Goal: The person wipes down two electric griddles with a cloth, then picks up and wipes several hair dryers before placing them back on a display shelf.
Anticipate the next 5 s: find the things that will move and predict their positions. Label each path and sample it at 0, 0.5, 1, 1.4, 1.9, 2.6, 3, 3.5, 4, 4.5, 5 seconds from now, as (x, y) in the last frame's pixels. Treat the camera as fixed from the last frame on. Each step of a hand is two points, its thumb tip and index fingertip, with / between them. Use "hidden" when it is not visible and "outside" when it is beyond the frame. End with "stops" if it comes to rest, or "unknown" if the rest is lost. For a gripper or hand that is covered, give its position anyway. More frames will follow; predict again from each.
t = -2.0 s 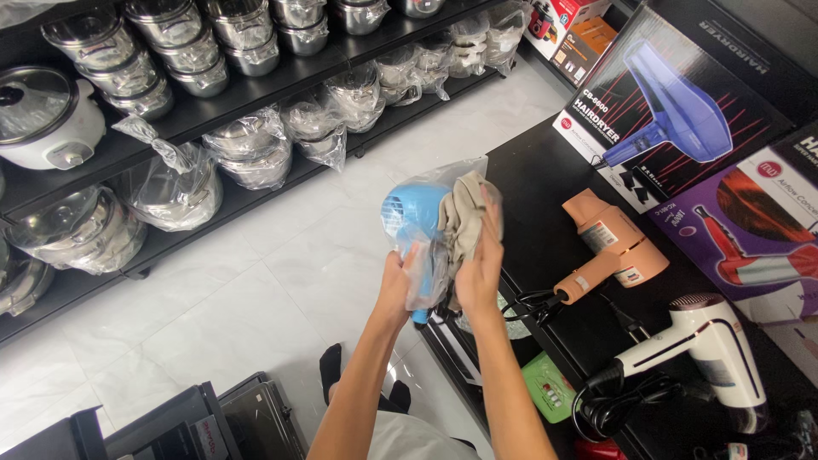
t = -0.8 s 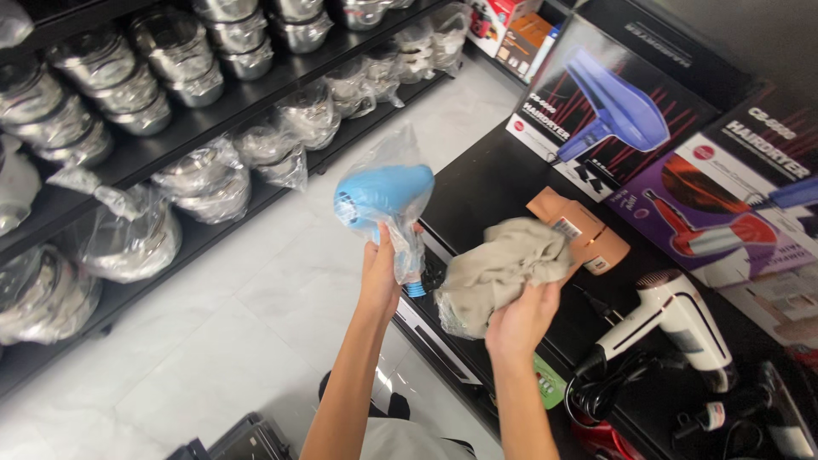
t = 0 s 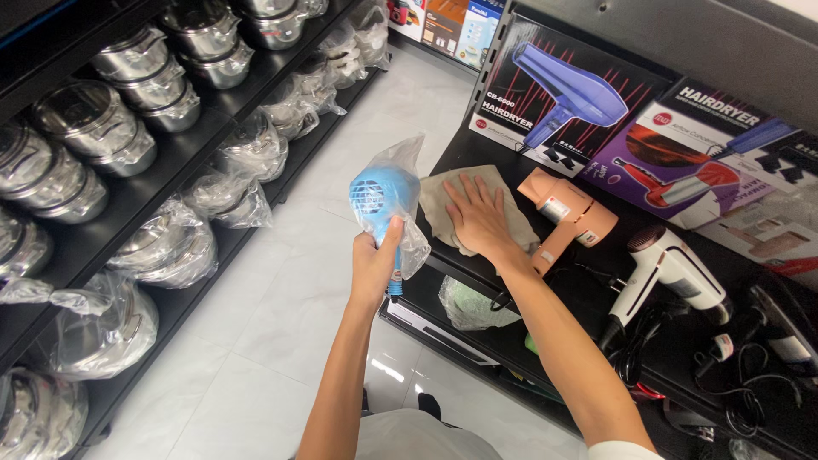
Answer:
beige cleaning cloth: (477, 212) (475, 249) (473, 225) (465, 217) (479, 203) (501, 245) (483, 215) (468, 227) (447, 223) (484, 200) (479, 236)
left hand: (397, 220)/(406, 236) (399, 214)/(406, 229) (396, 220)/(399, 234) (397, 223)/(399, 232) (397, 225)/(395, 225) (398, 237)/(394, 237) (395, 242)/(391, 238) (385, 236)/(383, 238) (390, 229)/(386, 228) (409, 223)/(401, 215) (405, 214)/(394, 208)
right hand: (446, 213)/(444, 188) (442, 259)/(437, 243) (429, 228)/(433, 206) (430, 206)/(429, 178) (440, 204)/(466, 180) (471, 248)/(481, 233) (457, 204)/(478, 176) (435, 225)/(457, 194) (406, 233)/(416, 197) (458, 193)/(469, 166) (451, 233)/(460, 211)

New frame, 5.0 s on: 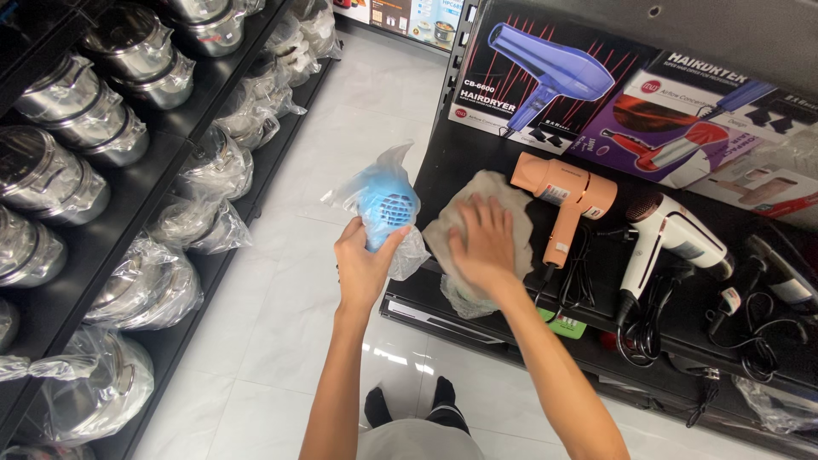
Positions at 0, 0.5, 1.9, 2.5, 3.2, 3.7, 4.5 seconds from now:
blue hair dryer in plastic bag: (387, 208) (392, 219) (406, 237) (393, 233) (402, 238) (416, 230) (467, 179)
beige cleaning cloth: (481, 234) (451, 213) (484, 208) (483, 210) (464, 189) (481, 235) (500, 249)
left hand: (407, 229)/(393, 223) (411, 244)/(397, 235) (426, 260)/(411, 250) (416, 255)/(397, 249) (423, 266)/(408, 256) (435, 259)/(416, 249) (480, 205)/(449, 208)
right hand: (451, 235)/(457, 210) (416, 229)/(416, 192) (454, 203)/(464, 171) (454, 202)/(466, 172) (432, 193)/(438, 158) (445, 253)/(447, 210) (466, 254)/(464, 239)

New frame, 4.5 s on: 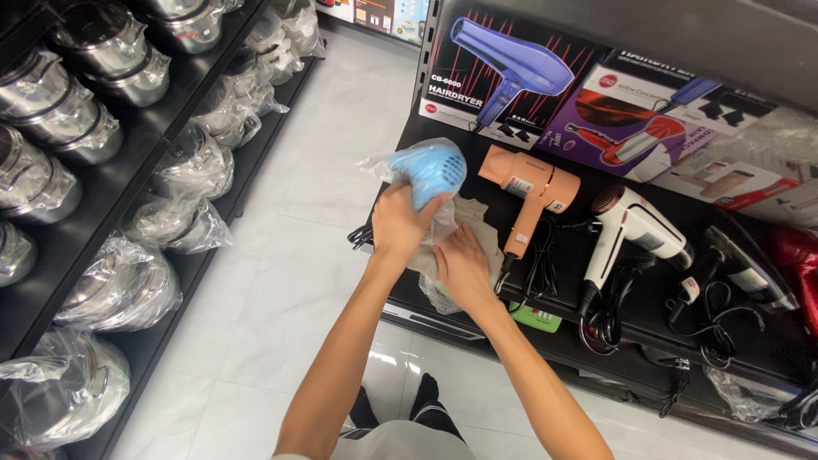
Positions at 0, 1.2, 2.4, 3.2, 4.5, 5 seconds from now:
blue hair dryer in plastic bag: (427, 172) (482, 191) stops
beige cleaning cloth: (467, 243) (634, 273) (594, 268) (568, 274) (543, 308) (505, 318)
peach hair dryer: (530, 187) (520, 175) (550, 256) (523, 243) (548, 245) (499, 229)
left hand: (445, 199)/(416, 202) (538, 240)/(505, 191) (534, 331)/(521, 277) (493, 313)/(513, 278) (548, 317)/(526, 271) (500, 275)/(493, 259)
right hand: (433, 247)/(432, 233) (665, 244)/(636, 221) (619, 256)/(602, 218) (566, 259)/(550, 221) (581, 296)/(569, 245) (519, 321)/(520, 277)

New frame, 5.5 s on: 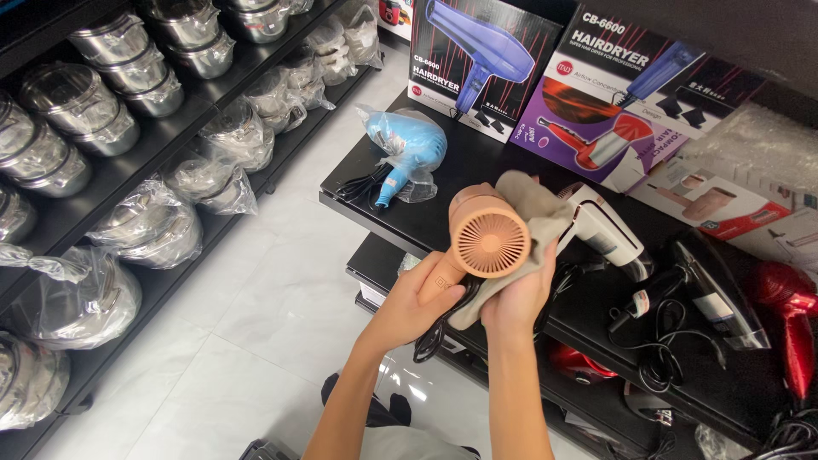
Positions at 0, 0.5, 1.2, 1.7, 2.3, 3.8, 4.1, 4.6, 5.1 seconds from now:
beige cleaning cloth: (534, 227) (521, 250) (507, 261) (494, 284) (456, 238) (436, 265) (434, 274) (502, 245) (437, 258)
peach hair dryer: (483, 239) (467, 220) (462, 242) (457, 237) (425, 205) (435, 204) (445, 214) (431, 210) (436, 189)
left hand: (462, 289)/(462, 270) (453, 279)/(443, 250) (435, 292)/(436, 257) (435, 290)/(432, 266) (425, 285)/(420, 250) (433, 264)/(423, 237) (410, 251)/(432, 246) (398, 243)/(432, 239) (408, 238)/(437, 223)
right hand: (545, 239)/(539, 209) (534, 235)/(533, 197) (532, 221)/(492, 193) (521, 246)/(497, 209) (438, 229)/(450, 206) (447, 264)/(465, 222) (437, 270)/(458, 235) (531, 245)/(518, 239) (428, 289)/(431, 247)

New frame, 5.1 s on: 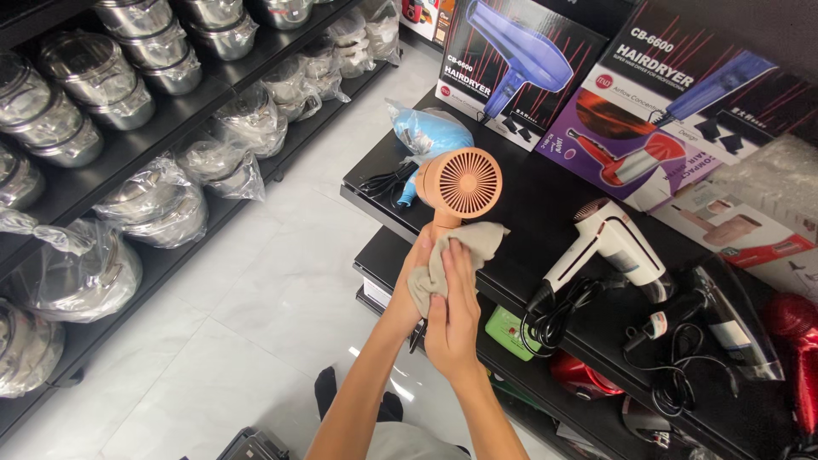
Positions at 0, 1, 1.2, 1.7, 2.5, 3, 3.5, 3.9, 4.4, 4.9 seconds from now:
beige cleaning cloth: (454, 258) (502, 252) (465, 269) (477, 266) (447, 293) (467, 229) (466, 241) (469, 256) (468, 290) (484, 258)
peach hair dryer: (458, 189) (459, 202) (417, 184) (443, 182) (413, 192) (418, 226) (446, 266) (433, 280) (451, 220) (453, 220)
left hand: (426, 235)/(455, 223) (456, 259)/(456, 231) (421, 236)/(425, 209) (441, 256)/(440, 214) (434, 238)/(432, 222) (445, 284)/(449, 272) (443, 293)/(439, 263) (438, 297)/(442, 262) (438, 270)/(427, 238) (442, 273)/(432, 242)
right hand: (442, 289)/(449, 247) (495, 271)/(492, 253) (459, 291)/(469, 263) (484, 283)/(484, 249) (458, 296)/(453, 269) (474, 239)/(465, 204) (508, 243)/(471, 230) (466, 271)/(449, 252) (494, 264)/(508, 229) (482, 268)/(508, 235)

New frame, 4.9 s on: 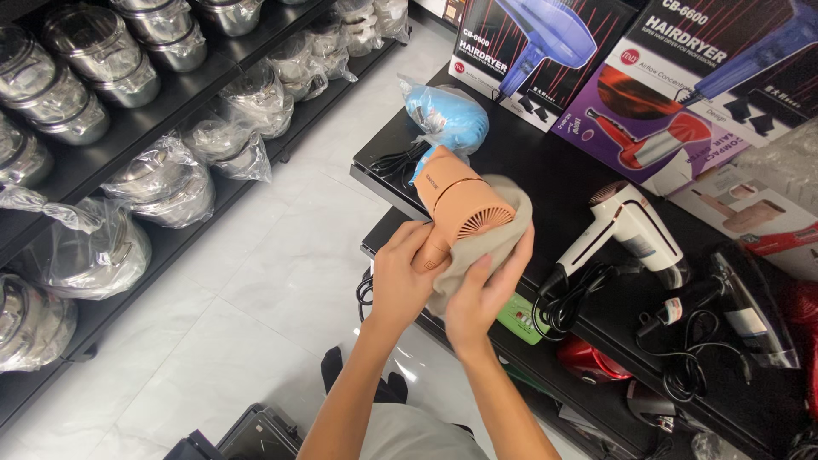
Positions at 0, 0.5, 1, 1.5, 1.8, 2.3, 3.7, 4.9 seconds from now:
beige cleaning cloth: (492, 243) (509, 234) (482, 241) (533, 230) (463, 228) (505, 231) (516, 241) (514, 196)
peach hair dryer: (460, 204) (446, 237) (419, 199) (413, 207) (418, 218) (446, 235) (466, 217) (461, 209)
left hand: (449, 258)/(438, 227) (441, 290)/(445, 270) (399, 247)/(414, 240) (415, 257)/(424, 245) (438, 266)/(430, 232) (447, 285)/(452, 266) (465, 253)/(465, 244) (455, 245)/(456, 236)
right hand: (490, 253)/(517, 219) (528, 200)/(491, 191) (513, 197)/(484, 208) (590, 225)/(568, 206) (481, 216)/(489, 180) (512, 195)/(498, 169) (497, 230)/(496, 211) (473, 205)/(494, 161)

